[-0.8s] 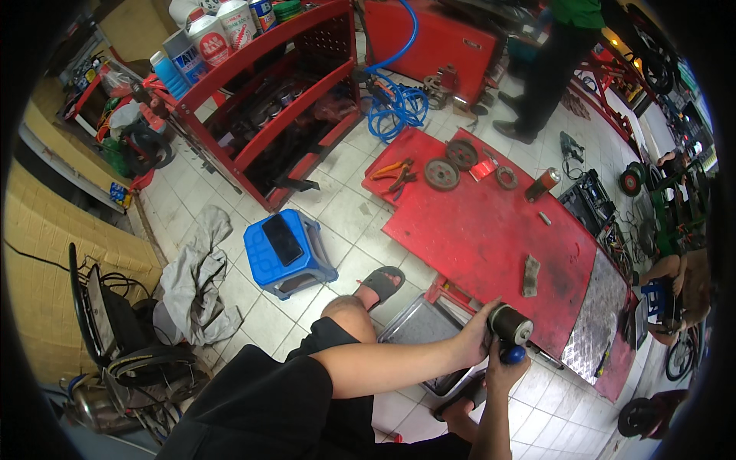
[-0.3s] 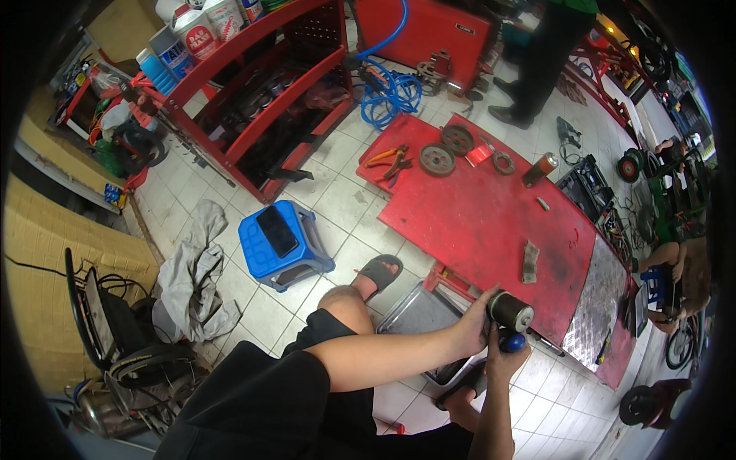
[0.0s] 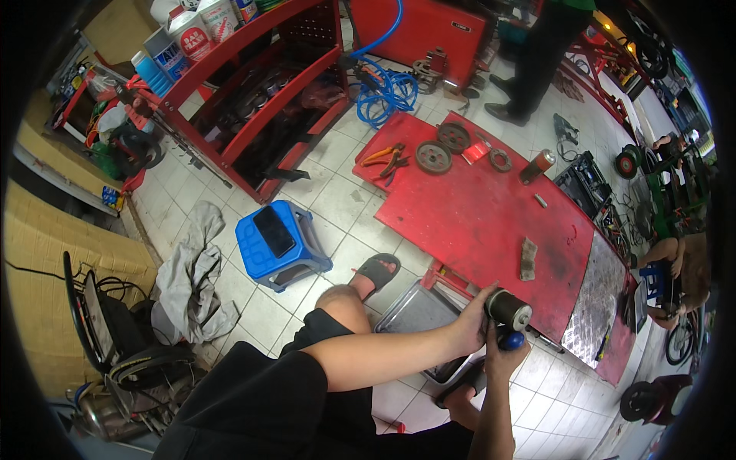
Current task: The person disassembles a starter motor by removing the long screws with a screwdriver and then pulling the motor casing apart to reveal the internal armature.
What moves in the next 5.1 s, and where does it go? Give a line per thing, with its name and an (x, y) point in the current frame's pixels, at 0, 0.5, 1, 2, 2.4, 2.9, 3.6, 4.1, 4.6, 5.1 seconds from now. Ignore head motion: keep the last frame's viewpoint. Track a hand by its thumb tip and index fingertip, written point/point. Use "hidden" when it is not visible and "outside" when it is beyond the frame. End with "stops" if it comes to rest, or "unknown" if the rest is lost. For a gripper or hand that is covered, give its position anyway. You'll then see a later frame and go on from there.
cylindrical metal starter motor: (506, 309) (505, 310) (505, 310) (493, 298) (488, 284) (487, 287) (488, 290) (480, 291) (478, 299) (479, 302)
blue-handled screwdriver: (509, 339) (510, 338) (511, 339) (522, 330) (562, 328) (582, 342) (580, 345) (570, 339) (552, 342) (557, 329)
left hand: (494, 282)/(509, 293) (494, 282)/(507, 294) (494, 281)/(507, 293) (484, 274)/(499, 284) (475, 262)/(492, 270) (473, 265)/(494, 275) (472, 267)/(493, 277) (469, 269)/(487, 277) (468, 274)/(486, 285) (472, 280)/(488, 290)
right hand: (492, 325)/(500, 322) (492, 324)/(499, 326) (491, 324)/(498, 327) (507, 323)/(517, 315) (560, 328)/(549, 327) (563, 339)/(558, 331) (559, 335)/(551, 333) (549, 333)/(543, 328) (530, 332)/(534, 330) (529, 328)/(532, 313)

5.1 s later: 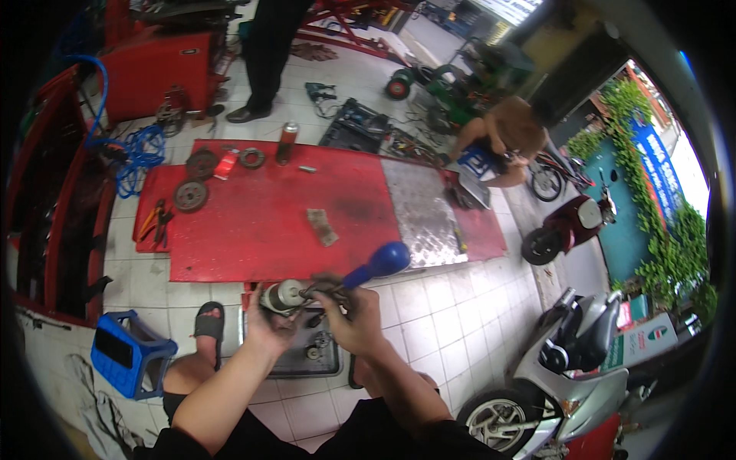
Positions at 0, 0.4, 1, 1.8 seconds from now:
blue-handled screwdriver: (354, 278) (353, 275) (359, 279) (358, 296)
right hand: (323, 297)/(316, 282) (317, 299)/(315, 283) (325, 301)/(320, 279) (322, 311)/(324, 295)

